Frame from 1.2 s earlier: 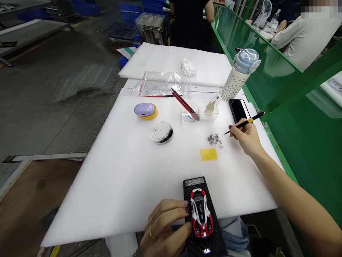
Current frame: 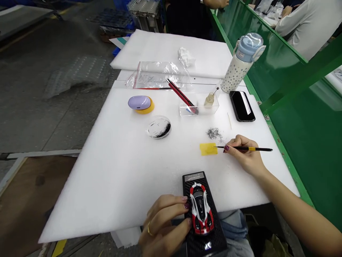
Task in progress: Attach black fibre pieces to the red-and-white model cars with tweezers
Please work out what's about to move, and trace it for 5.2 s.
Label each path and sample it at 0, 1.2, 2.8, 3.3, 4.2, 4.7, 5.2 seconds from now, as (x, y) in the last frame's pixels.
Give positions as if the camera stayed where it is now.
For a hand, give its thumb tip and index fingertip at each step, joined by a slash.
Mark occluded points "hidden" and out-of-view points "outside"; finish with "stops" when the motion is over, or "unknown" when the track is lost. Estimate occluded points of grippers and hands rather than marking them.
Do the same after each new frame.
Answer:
black tweezers with yellow band: (245, 148) (240, 186) (239, 187) (238, 187) (282, 206) (269, 205) (299, 174)
red-and-white model car on black base: (201, 210) (204, 204) hidden (205, 207) (231, 199) (237, 197) (261, 172)
right hand: (223, 147)/(232, 151) (224, 192)/(231, 191) (223, 196)/(229, 192) (223, 196)/(229, 192) (255, 190)/(250, 192) (243, 199)/(250, 195) (269, 172)/(279, 165)

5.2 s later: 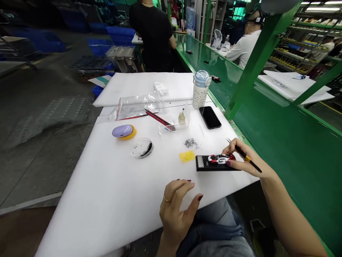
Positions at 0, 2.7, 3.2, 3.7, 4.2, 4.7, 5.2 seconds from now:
black tweezers with yellow band: (244, 156) (230, 174) (230, 173) (230, 174) (238, 160) (211, 142) (211, 144)
red-and-white model car on black base: (219, 161) (258, 164) (258, 164) (258, 164) (258, 164) hidden hidden
right hand: (226, 160)/(234, 153) (217, 167)/(220, 168) (217, 168)/(221, 169) (217, 169)/(221, 168) (218, 154)/(221, 157) (195, 139)/(201, 143) (195, 141)/(201, 145)

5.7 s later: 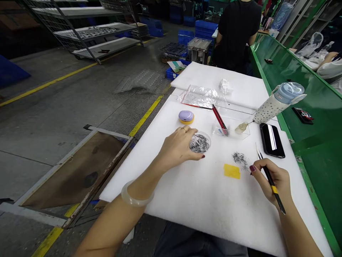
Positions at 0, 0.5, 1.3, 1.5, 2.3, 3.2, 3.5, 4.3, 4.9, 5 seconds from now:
black tweezers with yellow band: (271, 183) (271, 183) (270, 183) (269, 182) (269, 182) (306, 181) (307, 176) (312, 183) (307, 187) (309, 186)
left hand: (203, 157)/(198, 135) (201, 158)/(198, 137) (201, 156)/(197, 134) (200, 154)/(196, 132) (198, 153)/(194, 134) (196, 152)/(194, 130) stops
right hand: (251, 166)/(254, 173) (251, 167)/(255, 173) (251, 167)/(254, 173) (250, 167)/(254, 173) (250, 167)/(254, 173) (282, 162)/(281, 171) (294, 159)/(297, 174) (283, 158)/(292, 177) (288, 187)/(294, 187) (292, 189)/(297, 187)

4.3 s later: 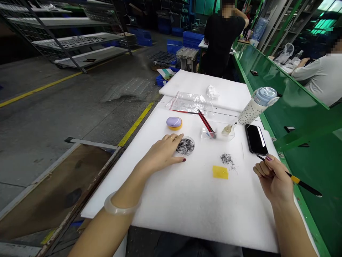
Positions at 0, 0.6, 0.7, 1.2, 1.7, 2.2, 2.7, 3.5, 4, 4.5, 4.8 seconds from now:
black tweezers with yellow band: (289, 176) (281, 180) (283, 179) (290, 181) (325, 183) hidden hidden (260, 160) (247, 139) (271, 206) (270, 205)
red-and-white model car on black base: (291, 131) (291, 131) (291, 131) (291, 131) (291, 131) (312, 153) (334, 178) (223, 220) (221, 221) stops
thin glue needle with black ball end: (234, 124) (234, 124) (234, 124) (234, 124) (234, 124) (234, 124) (234, 124) (234, 124) (235, 126) (234, 205) (234, 203)
left hand: (184, 157)/(183, 136) (185, 157)/(182, 135) (185, 157)/(181, 135) (183, 157)/(181, 135) (185, 154)/(181, 130) (202, 210)/(206, 206) (214, 222)/(218, 225) (204, 222)/(214, 232) (203, 222)/(210, 230) stops
right hand: (264, 156)/(273, 173) (265, 182)/(272, 181) (269, 183)/(274, 181) (278, 186)/(282, 182) (323, 177)/(313, 181) (314, 156)/(330, 160) (329, 183)/outside (247, 143)/(243, 145) (241, 124)/(240, 131) (248, 180)/(256, 198) (247, 180)/(255, 199)

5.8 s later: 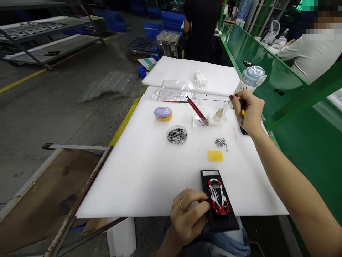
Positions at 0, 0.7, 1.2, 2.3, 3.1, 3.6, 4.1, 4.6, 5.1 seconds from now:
black tweezers with yellow band: (243, 111) (245, 138) (248, 138) (249, 136) (255, 151) (244, 158) (248, 161) (251, 193) (249, 192)
right hand: (229, 95)/(234, 104) (232, 139)/(234, 144) (231, 142)/(238, 144) (235, 140)/(240, 142) (235, 149)/(242, 152) (223, 155)/(231, 158) (229, 158)/(238, 162) (238, 190)/(243, 195) (235, 192)/(242, 196)

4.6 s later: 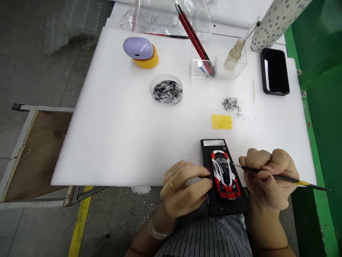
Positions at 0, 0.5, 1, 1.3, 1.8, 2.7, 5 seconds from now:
black tweezers with yellow band: (281, 178) (278, 176) (275, 175) (275, 174) (275, 174) (300, 197) hidden
red-and-white model car on black base: (225, 175) (225, 175) (225, 175) (225, 175) (225, 175) (254, 169) hidden
left hand: (207, 179)/(211, 182) (208, 176)/(210, 182) (208, 177)/(210, 183) (207, 176)/(210, 182) (206, 174)/(210, 182) (258, 178)/(262, 185) unknown
right hand: (259, 172)/(265, 178) (254, 173)/(261, 178) (250, 173)/(260, 178) (249, 174)/(259, 179) (248, 174)/(259, 179) (264, 178)/(272, 174) unknown

